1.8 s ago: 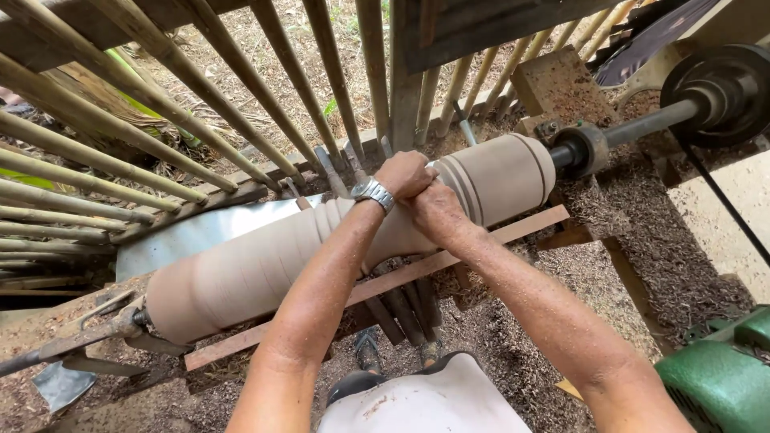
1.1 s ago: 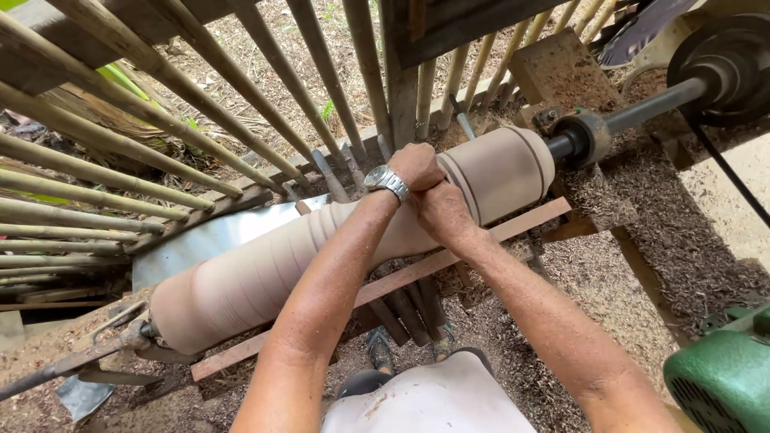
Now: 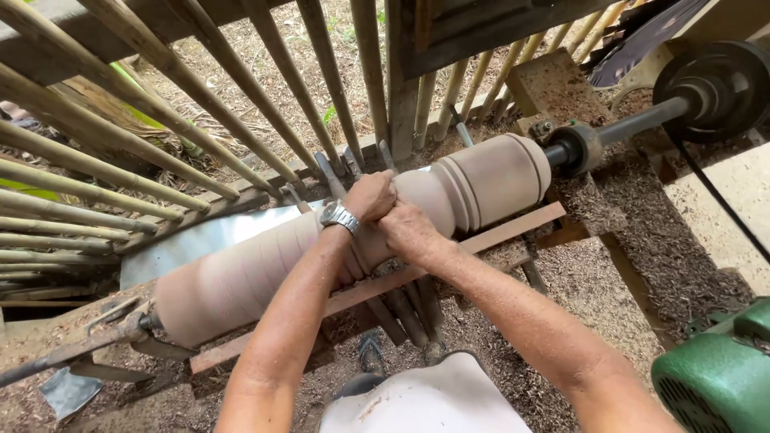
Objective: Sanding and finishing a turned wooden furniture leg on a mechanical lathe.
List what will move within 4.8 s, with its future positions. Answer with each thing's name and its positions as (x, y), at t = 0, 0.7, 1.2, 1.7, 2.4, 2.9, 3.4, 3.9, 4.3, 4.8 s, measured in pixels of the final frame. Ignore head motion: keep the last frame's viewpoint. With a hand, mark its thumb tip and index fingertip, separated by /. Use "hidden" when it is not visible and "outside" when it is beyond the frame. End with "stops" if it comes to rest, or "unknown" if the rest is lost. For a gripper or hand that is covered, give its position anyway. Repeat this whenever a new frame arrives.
folded reddish sandpaper with pale backing pad: (393, 189) (465, 243) (475, 267) (447, 277) (462, 277) (501, 323) (518, 298) (520, 230) (511, 189) (505, 187)
left hand: (392, 188)/(388, 188) (454, 230)/(464, 225) (478, 266)/(479, 257) (428, 260)/(453, 283) (456, 275)/(468, 271) (495, 294)/(505, 296) (500, 296)/(489, 284) (510, 227)/(516, 231) (511, 181)/(507, 183) (503, 182)/(496, 185)
right hand: (395, 230)/(377, 221) (482, 233)/(471, 227) (492, 258)/(483, 248) (466, 299)/(463, 279) (462, 319)/(459, 290) (526, 341)/(514, 321) (534, 298)/(526, 281) (494, 299)/(513, 250) (482, 254)/(506, 203) (469, 258)/(496, 199)

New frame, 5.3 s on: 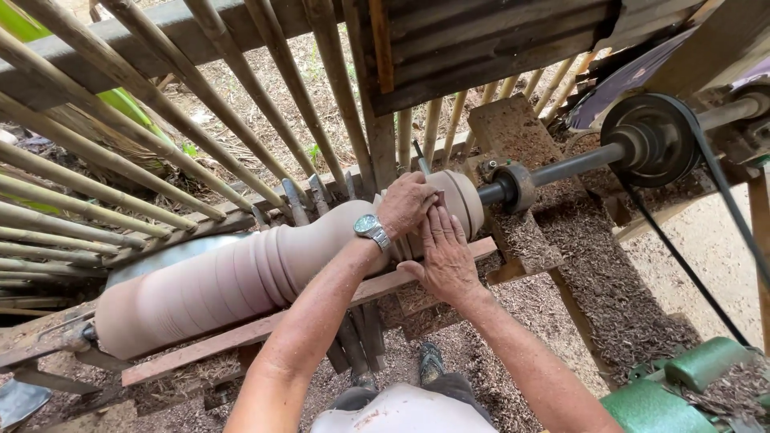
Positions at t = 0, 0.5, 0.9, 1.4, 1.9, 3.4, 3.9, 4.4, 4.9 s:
folded reddish sandpaper with pale backing pad: (438, 200) (435, 203) (429, 205) (419, 209) (428, 207) (463, 198) stops
left hand: (434, 196)/(433, 195) (431, 198)/(428, 199) (425, 201)/(423, 200) (414, 204)/(413, 202) (424, 202)/(423, 200) (459, 192)/(455, 193) (465, 191)/(461, 194) stops
right hand: (399, 266)/(429, 210) (396, 271)/(423, 213) (391, 275)/(416, 215) (382, 281)/(406, 221) (388, 277)/(415, 219) (420, 265)/(452, 210) (424, 263)/(458, 207) (426, 261)/(456, 204) (424, 261)/(452, 202)

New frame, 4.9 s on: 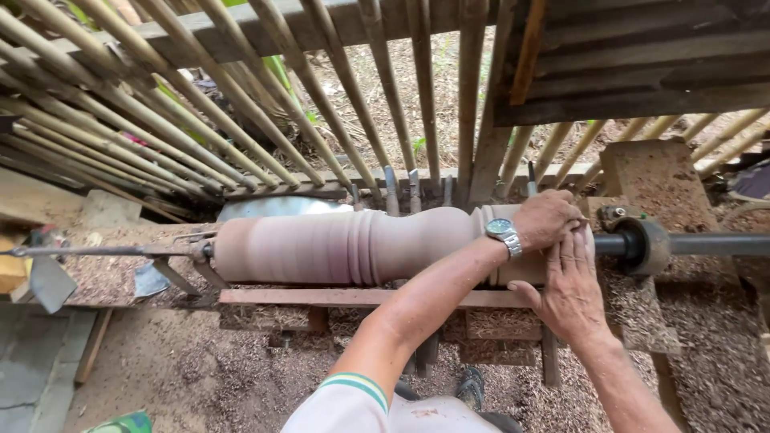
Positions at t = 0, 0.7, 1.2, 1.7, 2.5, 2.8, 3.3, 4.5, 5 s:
folded reddish sandpaper with pale backing pad: (580, 224) (561, 222) (558, 221) (587, 227) (582, 229) (564, 230) (547, 228) (474, 221) (450, 218)
left hand: (580, 223)/(579, 221) (559, 220)/(557, 221) (557, 217)/(555, 217) (585, 220)/(584, 222) (578, 222)/(578, 223) (562, 222)/(560, 223) (544, 221)/(545, 219) (474, 218)/(476, 216) (450, 213)/(453, 211)
right hand: (513, 282)/(564, 230) (500, 285)/(551, 235) (496, 286)/(544, 233) (517, 290)/(570, 237) (512, 293)/(564, 237) (498, 296)/(547, 239) (482, 296)/(528, 238) (426, 281)/(456, 234) (400, 276)/(431, 229)

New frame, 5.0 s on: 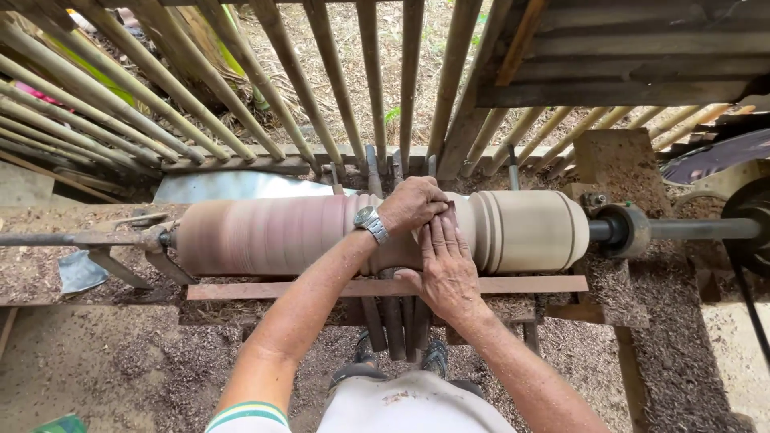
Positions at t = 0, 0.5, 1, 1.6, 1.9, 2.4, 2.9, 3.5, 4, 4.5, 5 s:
folded reddish sandpaper with pale backing pad: (448, 210) (417, 200) (380, 217) (345, 216) (328, 211) (298, 208) (315, 209) (316, 207) (282, 209) (256, 213) (245, 213)
left hand: (445, 205)/(446, 202) (416, 191)/(414, 189) (384, 212)/(381, 209) (347, 209)/(347, 209) (331, 203)/(334, 200) (300, 200)/(305, 199) (319, 200)/(324, 199) (322, 199)/(327, 197) (288, 200)/(294, 198) (266, 202)/(271, 199) (255, 203)/(261, 201)
right hand: (397, 273)/(429, 222) (367, 264)/(397, 214) (322, 279)/(357, 228) (291, 285)/(327, 231) (274, 277)/(311, 224) (243, 274)/(279, 222) (256, 272)/(292, 220) (259, 270)/(293, 217) (228, 277)/(258, 221) (200, 281)/(230, 224) (187, 280)/(218, 223)

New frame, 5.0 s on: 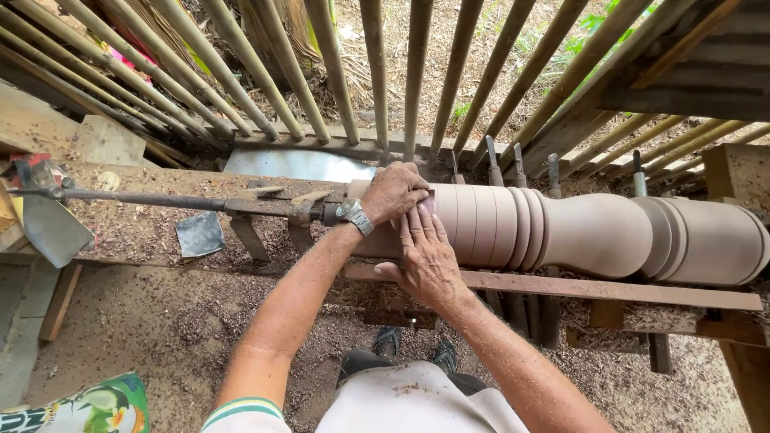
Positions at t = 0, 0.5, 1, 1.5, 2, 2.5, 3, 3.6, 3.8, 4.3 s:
folded reddish sandpaper with pale backing pad: (426, 202) (437, 200) (485, 213) (463, 206) (447, 198) (451, 198) (449, 195) (467, 187) (478, 187) (478, 246)
left hand: (428, 193)/(428, 191) (438, 192)/(438, 189) (477, 187)/(481, 189) (468, 174)/(473, 181) (464, 178)/(463, 182) (464, 183)/(464, 183) (458, 180)/(459, 179) (476, 177)/(474, 175) (487, 178)/(486, 174) (483, 221)/(491, 223)
right hand: (375, 266)/(406, 211) (385, 264)/(417, 208) (509, 251)/(522, 230) (475, 231)/(474, 203) (468, 214)/(445, 195) (464, 224)/(446, 200) (456, 218)/(441, 199) (468, 212)/(455, 196) (479, 212)/(462, 196) (489, 277)/(477, 260)

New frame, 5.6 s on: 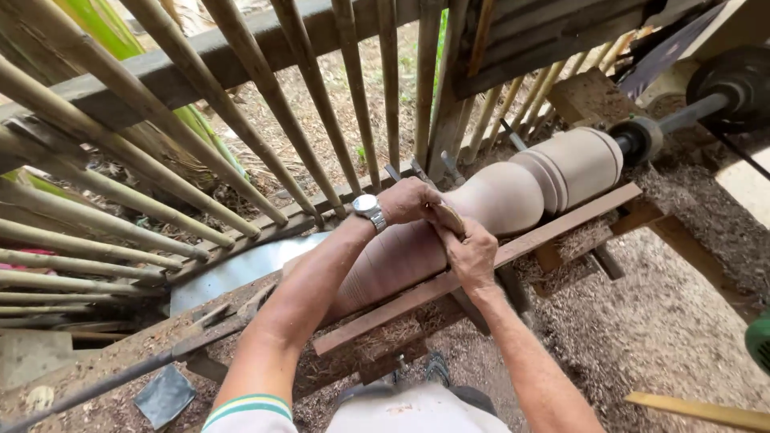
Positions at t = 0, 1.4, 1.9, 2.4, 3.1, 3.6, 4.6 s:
folded reddish sandpaper with pale backing pad: (448, 218) (448, 213) (450, 223) (445, 211) (445, 214) (445, 207) (419, 239)
left hand: (432, 217)/(437, 208) (438, 217)/(435, 203) (431, 221)/(438, 210) (427, 212)/(435, 203) (428, 220)/(434, 207) (428, 216)/(435, 206) (405, 239)/(420, 232)
right hand: (440, 223)/(449, 218) (440, 226)/(445, 220) (440, 231)/(450, 235) (433, 219)/(446, 222) (436, 224)/(452, 222) (436, 218)/(451, 211) (433, 269)/(431, 238)

